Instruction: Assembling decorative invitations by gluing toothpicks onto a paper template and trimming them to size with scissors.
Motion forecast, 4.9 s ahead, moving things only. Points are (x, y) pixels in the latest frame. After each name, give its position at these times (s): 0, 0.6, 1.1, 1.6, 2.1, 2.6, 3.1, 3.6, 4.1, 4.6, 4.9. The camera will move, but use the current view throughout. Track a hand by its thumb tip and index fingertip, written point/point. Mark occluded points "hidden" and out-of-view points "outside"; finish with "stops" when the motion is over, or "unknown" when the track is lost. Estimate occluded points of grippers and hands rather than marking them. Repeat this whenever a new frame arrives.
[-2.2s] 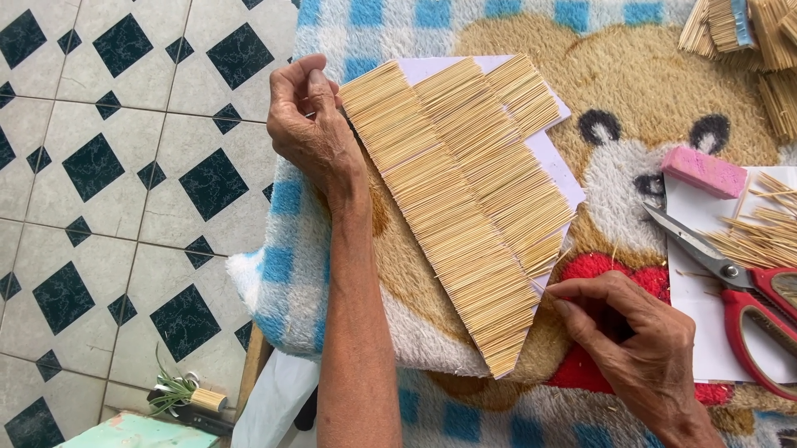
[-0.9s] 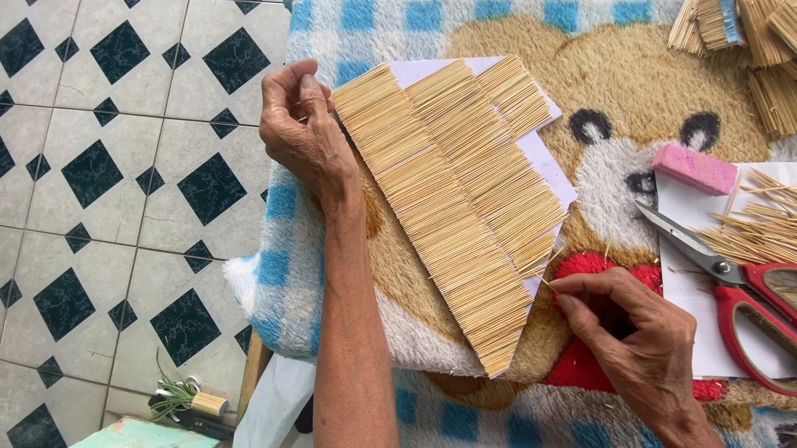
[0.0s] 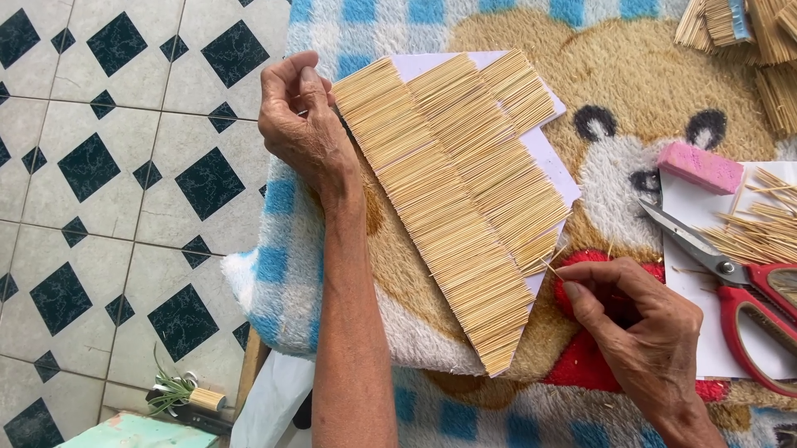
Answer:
wooden toothpick: (550, 268) (549, 268) (547, 268) (547, 267) (550, 269) (550, 269) (551, 269) (551, 267) (553, 278) (552, 274) (594, 282)
right hand: (566, 287)/(562, 276) (564, 289)/(562, 277) (566, 289)/(561, 277) (565, 290)/(561, 276) (568, 290)/(562, 277) (569, 288)/(563, 279) (572, 288)/(562, 275) (568, 286)/(562, 274) (567, 291)/(560, 284) (567, 291)/(562, 282) (609, 293)/(596, 281)

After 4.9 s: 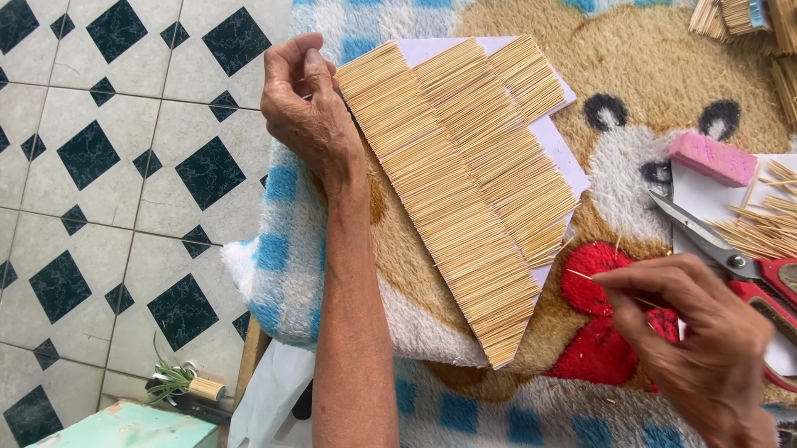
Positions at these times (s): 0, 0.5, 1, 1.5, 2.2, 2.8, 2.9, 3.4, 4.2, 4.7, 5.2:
wooden toothpick: (598, 281) (580, 290) (585, 260) (567, 263) (567, 264) (590, 263) (590, 261) (593, 258) (596, 255) (592, 260) (590, 258)
right hand: (613, 293)/(601, 281) (566, 293)/(564, 283) (574, 263)/(607, 236) (567, 262)/(584, 256) (570, 259)/(583, 252) (593, 256)/(609, 253) (595, 254)/(609, 253) (595, 255)/(612, 251) (596, 249)/(615, 250) (592, 254)/(612, 253) (590, 253)/(610, 252)

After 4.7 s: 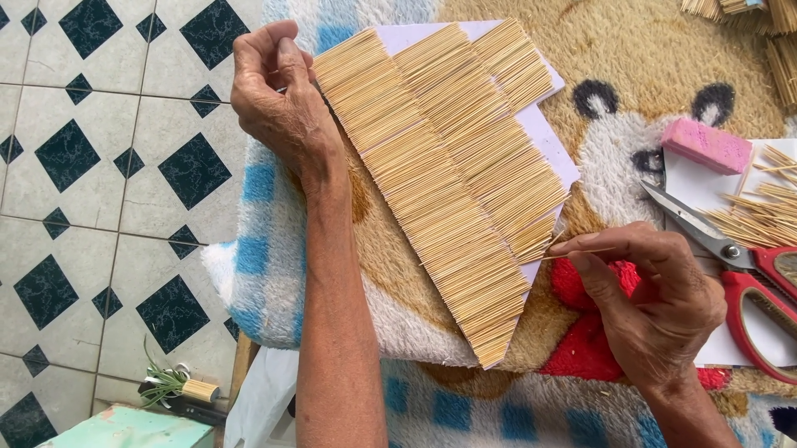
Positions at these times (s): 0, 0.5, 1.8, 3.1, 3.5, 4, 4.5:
wooden toothpick: (575, 254) (573, 252) (577, 251) (650, 300) (696, 283) stops
red-handled scissors: (739, 256) (739, 256) (739, 256) (739, 256) (762, 232) outside (796, 261)
left hand: (284, 46)/(293, 32) (285, 48)/(293, 34) (282, 48)/(295, 33) (245, 107)/(248, 83) (271, 73)/(275, 53) (306, 21)/outside (325, 17)/outside
right hand: (574, 249)/(595, 247) (573, 248)/(592, 246) (574, 248)/(594, 242) (705, 305)/(689, 285) outside outside outside

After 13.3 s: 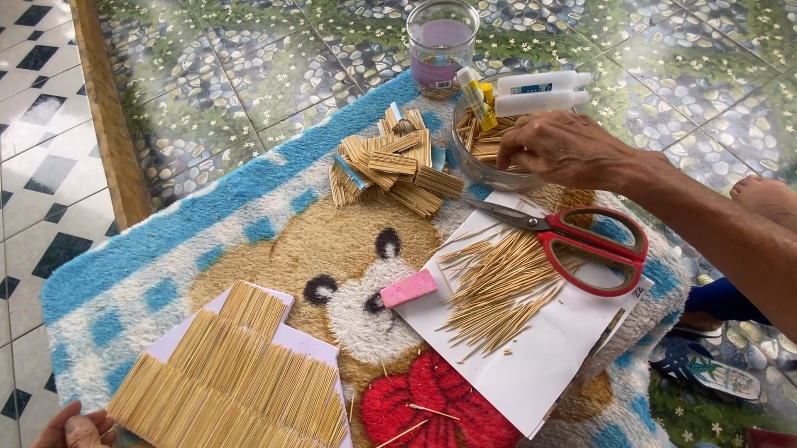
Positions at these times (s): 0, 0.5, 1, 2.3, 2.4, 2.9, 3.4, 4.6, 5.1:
wooden toothpick: hidden hidden hidden hidden hidden (476, 311) (347, 402) (331, 423) (329, 426)
right hand: (513, 157)/(507, 167) (506, 166)/(502, 169) (518, 192)/(514, 193) (495, 266)/(487, 260) (493, 264)/(482, 255) (491, 291)/(486, 279) (366, 388)/(354, 388) (340, 407)/(343, 403) (339, 409)/(341, 406)

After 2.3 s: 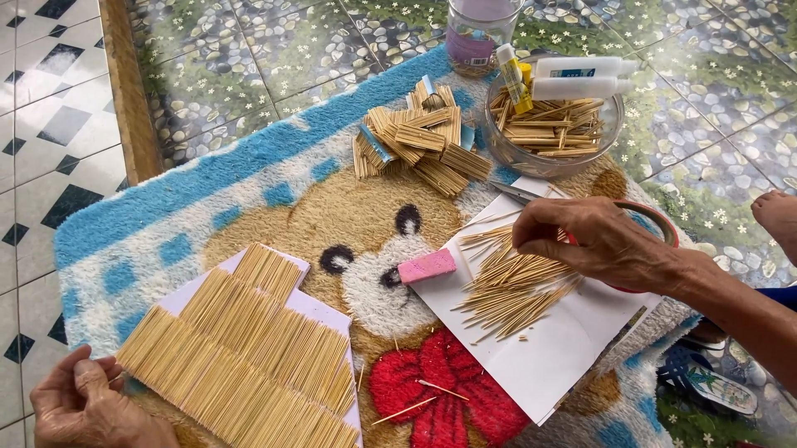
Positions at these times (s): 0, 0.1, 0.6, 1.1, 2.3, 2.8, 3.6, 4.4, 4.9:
wooden toothpick: hidden hidden (504, 295) (363, 375) (345, 394) (342, 396) (347, 393) (333, 400) (346, 392)
left hand: (79, 362)/(86, 350) (79, 366)/(84, 350) (115, 335)/(110, 322) (67, 357)/(73, 341) (75, 360)/(80, 346) (71, 363)/(75, 350) stops
right hand: (524, 252)/(516, 246) (522, 249)/(511, 239) (521, 276)/(518, 263) (383, 362)/(372, 361) (356, 379)/(358, 375) (353, 381)/(355, 378) (360, 378)/(361, 377) (343, 387)/(346, 382) (363, 378)/(360, 377)

